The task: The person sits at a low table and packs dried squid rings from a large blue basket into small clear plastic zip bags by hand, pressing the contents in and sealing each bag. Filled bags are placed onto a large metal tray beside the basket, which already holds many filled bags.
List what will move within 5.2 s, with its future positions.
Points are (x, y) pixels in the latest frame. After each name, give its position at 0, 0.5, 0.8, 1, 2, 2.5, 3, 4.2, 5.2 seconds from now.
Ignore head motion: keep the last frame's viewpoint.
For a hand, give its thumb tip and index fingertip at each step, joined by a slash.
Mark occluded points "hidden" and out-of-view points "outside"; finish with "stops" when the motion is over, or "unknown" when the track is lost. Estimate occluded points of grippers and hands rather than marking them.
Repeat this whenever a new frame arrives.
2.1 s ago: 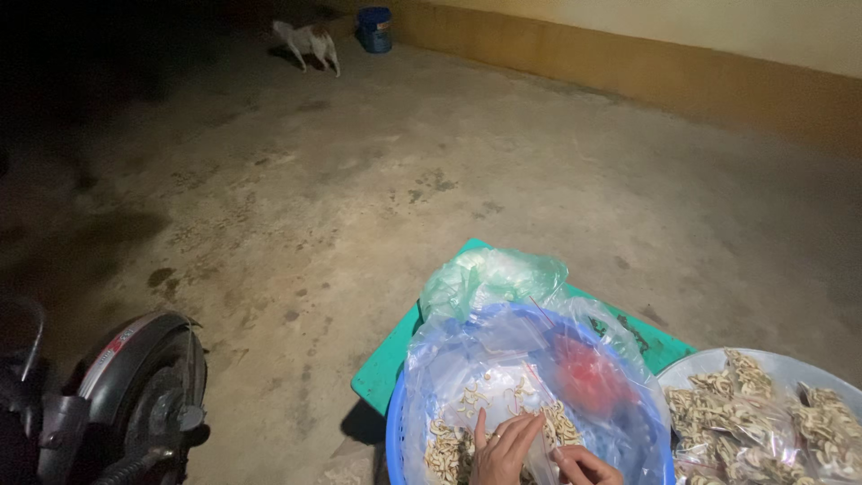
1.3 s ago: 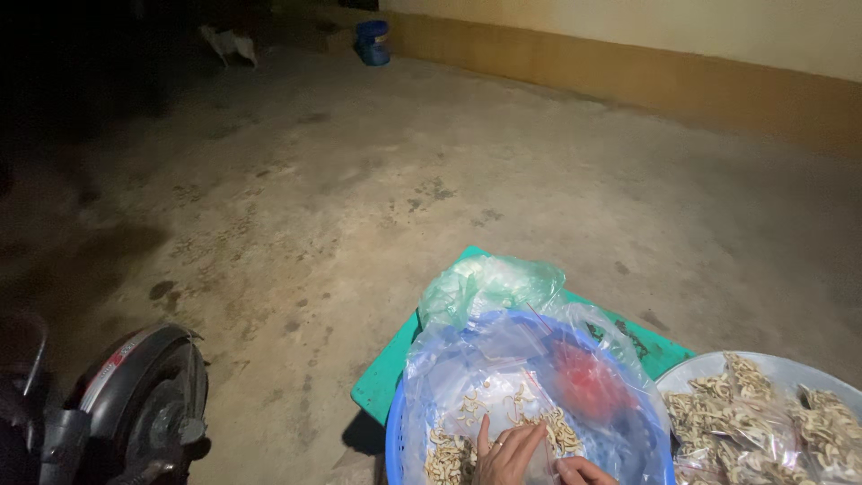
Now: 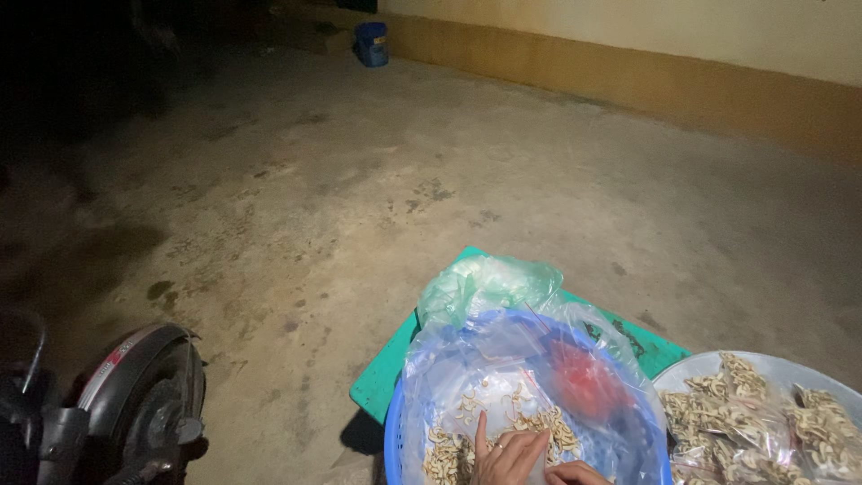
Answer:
small clear zip bag: (537, 472) (541, 472) (546, 465) (541, 465) (530, 483) (502, 461) (507, 461) (513, 445) (544, 421)
left hand: (543, 455)/(547, 422) (544, 458)/(550, 431) (528, 457)/(530, 424) (509, 453)/(515, 416) (536, 471)/(538, 456) (522, 478)/(507, 434) (529, 482)/(512, 433) (538, 467)/(525, 408) (563, 446)/(547, 388)
right hand: (519, 441)/(524, 440) (533, 437)/(532, 427) (554, 432)/(554, 420) (552, 444)/(547, 426) (522, 436)/(532, 455) (532, 458)/(536, 449) (521, 457)/(523, 435) (546, 467)/(541, 419) outside/(574, 475)

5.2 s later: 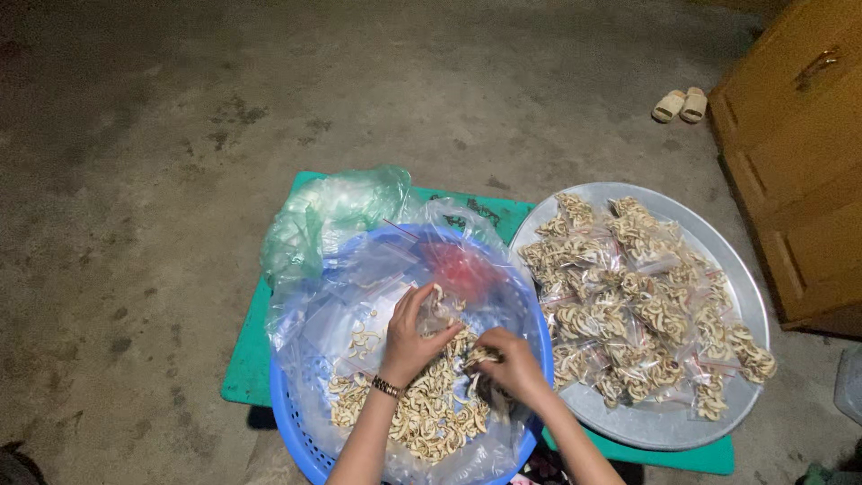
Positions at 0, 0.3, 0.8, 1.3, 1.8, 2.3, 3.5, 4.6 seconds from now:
small clear zip bag: (438, 314) (434, 344) (442, 332) (409, 333) (423, 342) (439, 349) (440, 367) (440, 351)
handful of dried squid rings: (478, 356) (474, 336) (453, 326) hidden hidden hidden hidden hidden
handful of dried squid rings: hidden hidden hidden (457, 358) (457, 335) (450, 334) hidden hidden
left hand: (458, 326)/(431, 284) (454, 364)/(427, 313) (461, 349)/(442, 301) (426, 336)/(406, 299) (448, 358)/(414, 313) (456, 370)/(438, 323) (448, 381)/(441, 326) (449, 370)/(395, 319)
right hand: (477, 364)/(474, 342) (478, 355)/(473, 330) (462, 332)/(457, 316) (445, 385)/(448, 325) (463, 345)/(454, 317) (455, 349)/(453, 337) (445, 374)/(438, 356) (470, 357)/(463, 343)

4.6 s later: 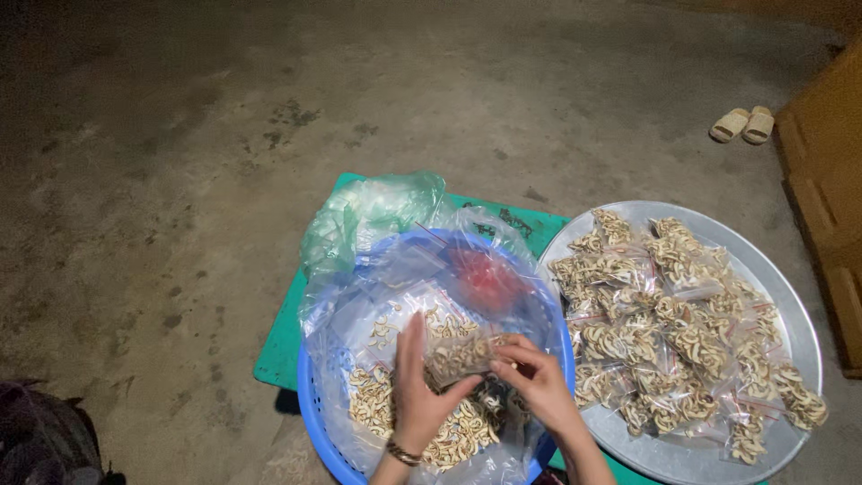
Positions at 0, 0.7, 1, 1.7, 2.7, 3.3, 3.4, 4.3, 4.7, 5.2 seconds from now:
small clear zip bag: (462, 358) (446, 372) (452, 359) (454, 358) (469, 363) (518, 382) (524, 383) (634, 313) (650, 308) (650, 308)
left hand: (470, 378)/(420, 322) (451, 378)/(450, 359) (441, 368)/(442, 353) (438, 365)/(443, 352) (459, 376)/(461, 357) (496, 390)/(496, 369) (506, 392)/(506, 370) (493, 372)/(496, 347) (452, 366)/(456, 345) (419, 258)/(398, 226)
right hand: (492, 367)/(487, 353) (472, 401)/(462, 378) (490, 377)/(483, 354) (493, 376)/(484, 351) (515, 377)/(506, 356) (550, 398)/(550, 377) (551, 402)/(546, 385) (641, 322)/(633, 317) (667, 344)/(677, 328) (505, 365)/(500, 359)

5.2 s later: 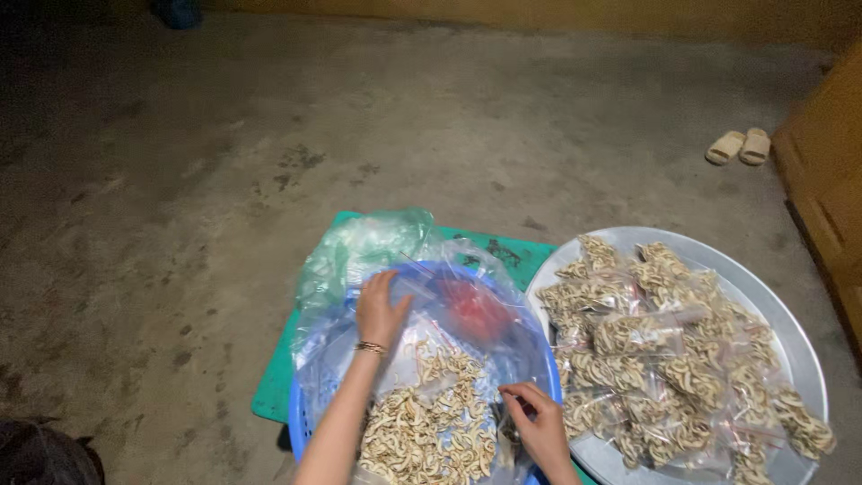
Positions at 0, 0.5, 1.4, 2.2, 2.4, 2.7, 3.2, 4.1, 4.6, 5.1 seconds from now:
small clear zip bag: hidden (398, 284) (453, 382) (444, 394) (443, 388) (433, 391) (393, 389) (427, 394) (434, 399) (434, 401)
handful of dried squid rings: hidden hidden hidden hidden hidden hidden hidden (477, 373) (453, 384) (442, 379)
left hand: (415, 290)/(395, 259) (445, 290)/(397, 246) (467, 402)/(446, 344) (461, 416)/(434, 358) (463, 421)/(428, 356) (454, 416)/(421, 355) (416, 399)/(385, 369) (448, 406)/(419, 354) (454, 422)/(429, 358) (458, 424)/(423, 357)
right hand: (507, 396)/(502, 390) (503, 399)/(499, 392) (465, 385)/(461, 385) (458, 390)/(453, 391) (462, 383)/(453, 387) (448, 395)/(444, 394) (455, 465)/(444, 409) (489, 396)/(482, 354) (468, 405)/(449, 355) (450, 390)/(451, 360)

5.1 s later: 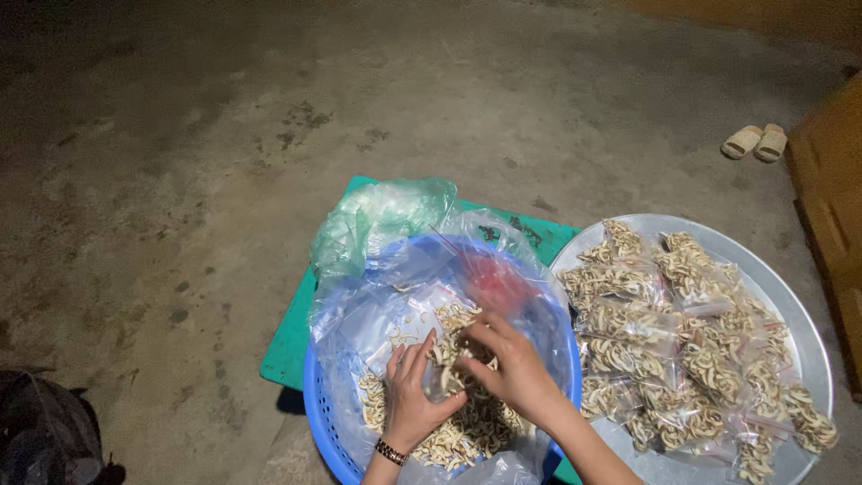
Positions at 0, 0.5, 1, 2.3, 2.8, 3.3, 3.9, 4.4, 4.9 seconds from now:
small clear zip bag: (439, 375) (438, 376) (438, 377) (447, 377) (445, 383) (444, 387) (441, 365) (432, 384) (405, 375)
left hand: (462, 398)/(430, 331) (459, 398)/(431, 329) (463, 395)/(424, 330) (464, 396)/(431, 339) (460, 399)/(433, 340) (464, 407)/(426, 337) (425, 377)/(425, 364) (430, 384)/(429, 363) (389, 376)/(396, 356)
right hand: (462, 366)/(463, 336) (460, 377)/(455, 352) (472, 370)/(470, 349) (459, 392)/(456, 347) (467, 385)/(460, 369) (438, 424)/(445, 398) (474, 372)/(464, 357) (450, 404)/(443, 372) (474, 392)/(476, 348)

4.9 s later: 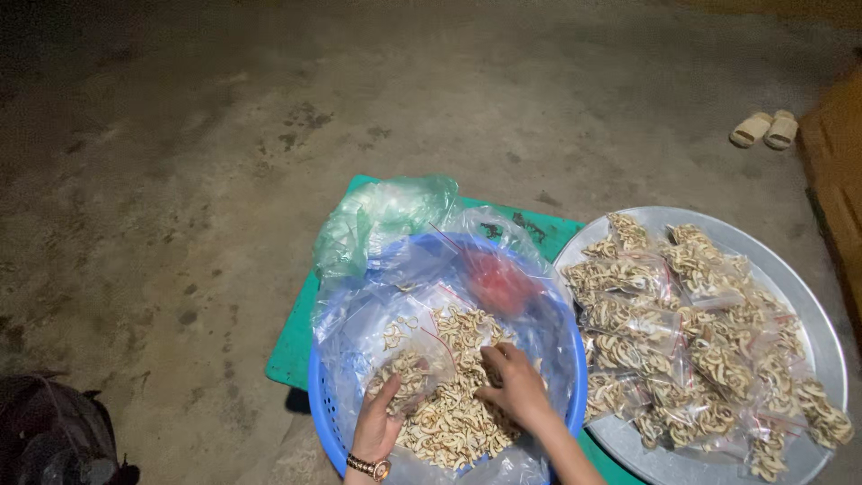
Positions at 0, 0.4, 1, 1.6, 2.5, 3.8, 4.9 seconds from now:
small clear zip bag: (411, 373) (414, 375) (430, 375) (445, 373) (447, 373) (476, 370) (686, 316)
pinch of dried squid rings: (482, 375) (480, 365) (470, 354) hidden hidden hidden hidden
left hand: (395, 374)/(402, 355) (404, 377)/(404, 354) (420, 375)/(419, 355) (431, 377)/(429, 351) (442, 379)/(439, 352) (463, 392)/(467, 370) (451, 384)/(455, 350)
right hand: (480, 389)/(482, 345) (490, 369)/(490, 357) (476, 364)/(474, 349) (483, 356)/(478, 348) (477, 379)/(467, 361) (516, 366)/(507, 360) (723, 352)/(740, 339)

